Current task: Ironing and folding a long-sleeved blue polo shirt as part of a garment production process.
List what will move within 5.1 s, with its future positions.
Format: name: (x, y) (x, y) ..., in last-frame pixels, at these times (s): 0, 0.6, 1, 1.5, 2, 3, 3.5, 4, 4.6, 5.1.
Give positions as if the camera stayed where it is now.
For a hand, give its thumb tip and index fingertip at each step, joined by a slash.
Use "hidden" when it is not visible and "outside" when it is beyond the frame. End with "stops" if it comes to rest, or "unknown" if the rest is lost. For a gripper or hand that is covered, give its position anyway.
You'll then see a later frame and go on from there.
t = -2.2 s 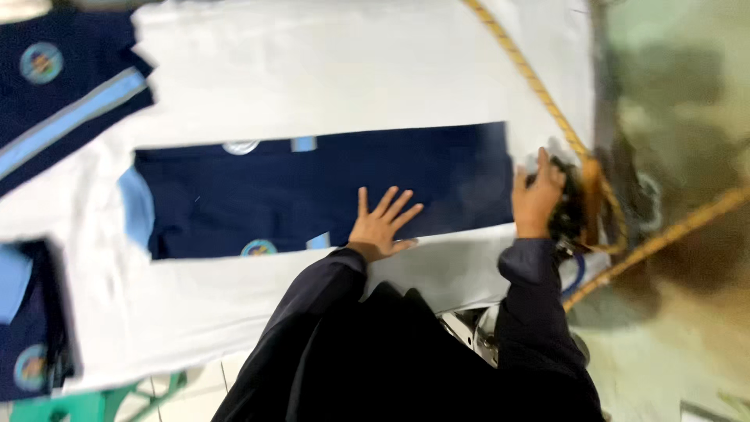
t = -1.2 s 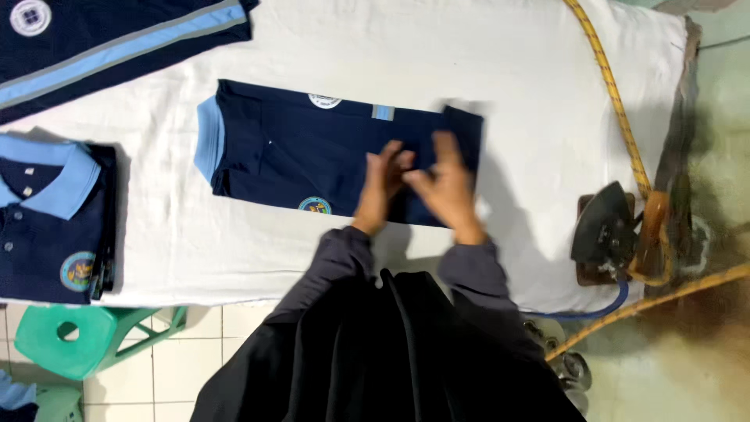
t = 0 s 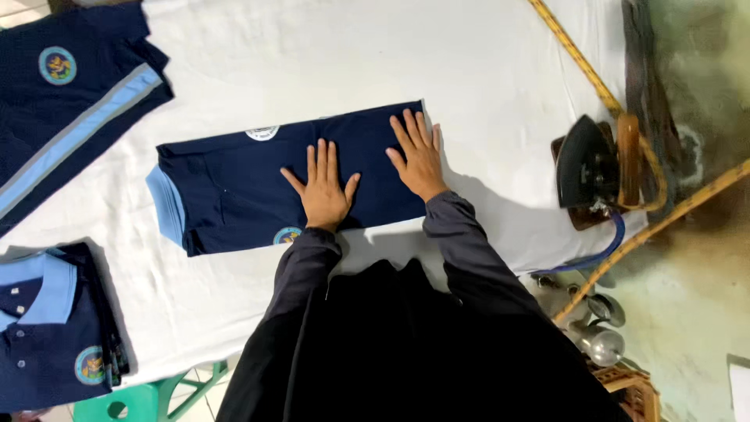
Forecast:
navy polo shirt with light blue collar: (295, 179) (295, 179) (297, 186) (241, 185) (218, 195) (234, 201) (204, 219) (348, 182) (386, 178) (376, 172)
left hand: (358, 173)/(333, 143) (347, 160)/(316, 131) (415, 233)/(407, 177) (231, 204)/(252, 198) (181, 238)/(177, 236) (198, 244)/(188, 256) (184, 267)/(147, 277) (283, 153)/(289, 112) (333, 127)/(334, 126) (291, 172)/(301, 158)
right hand: (387, 149)/(391, 118) (428, 209)/(442, 201) (427, 192)/(440, 191) (292, 199)/(285, 169) (250, 228)/(232, 199) (192, 161)/(188, 142) (192, 168)/(169, 134) (410, 209)/(425, 194) (345, 232)/(342, 233) (375, 190)/(363, 179)

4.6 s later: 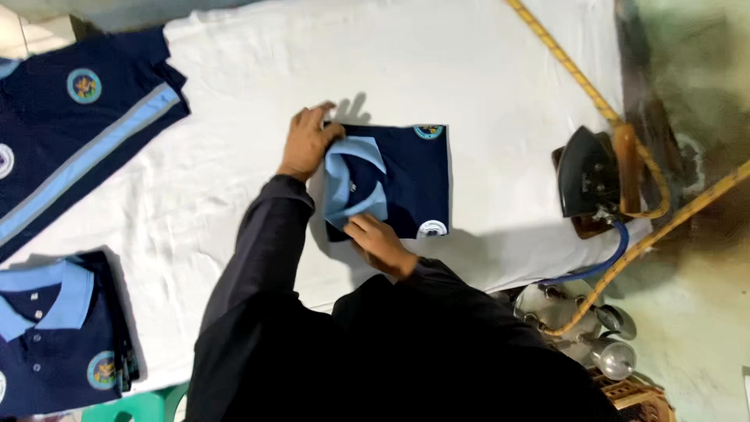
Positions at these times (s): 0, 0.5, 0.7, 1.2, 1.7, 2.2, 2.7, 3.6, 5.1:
navy polo shirt with light blue collar: (389, 182) (379, 175) (380, 175) (381, 173) (381, 176) (383, 179) (380, 177) (375, 177) (383, 179)
black steam iron with wooden handle: (598, 173) (598, 173) (598, 173) (598, 173) (598, 173) (598, 173) (598, 173) (590, 169) (367, 151)
left hand: (338, 133)/(339, 132) (298, 175)/(307, 162) (373, 172)/(377, 152) (373, 168)/(366, 142) (375, 170)/(368, 144) (376, 175)/(368, 147) (341, 238)/(324, 239) (325, 232)/(314, 229) (341, 176)/(319, 152)
right hand: (350, 233)/(347, 234) (379, 193)/(367, 182) (378, 200)/(379, 196) (404, 146)/(423, 122) (430, 234)/(438, 223) (439, 244)/(433, 229) (404, 239)/(414, 205) (601, 179)/(631, 154) (373, 135)/(377, 137)

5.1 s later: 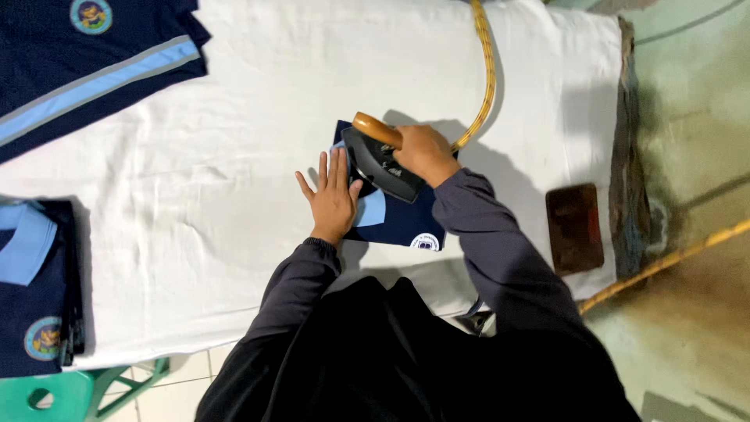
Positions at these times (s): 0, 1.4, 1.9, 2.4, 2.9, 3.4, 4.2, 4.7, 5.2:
navy polo shirt with light blue collar: (393, 197) (393, 197) (393, 197) (393, 197) (393, 197) (391, 193) (397, 197) (91, 342) (10, 286)
black steam iron with wooden handle: (382, 158) (401, 228) (360, 228) (433, 254) (569, 234) (583, 229) hidden hidden hidden
left hand: (360, 179)/(343, 150) (334, 173)/(339, 147) (262, 187)/(275, 158) (337, 236)/(335, 218) (329, 236)/(315, 217) (331, 230)/(318, 224) (352, 234)/(346, 230) outside outside
right hand: (398, 145)/(402, 148) (416, 243)/(406, 229) (372, 251)/(358, 237) (450, 275)/(447, 257) (572, 239)/(633, 218) (590, 214)/(637, 202) (369, 160)/(370, 139) (202, 303)/(181, 267) (51, 253)/(59, 232)

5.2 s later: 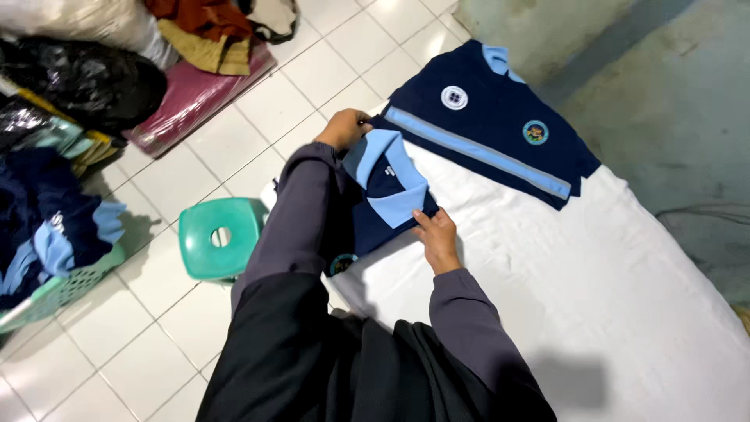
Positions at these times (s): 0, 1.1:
left hand: (372, 127)/(372, 121) (453, 342)/(478, 357)
right hand: (412, 210)/(423, 204) outside

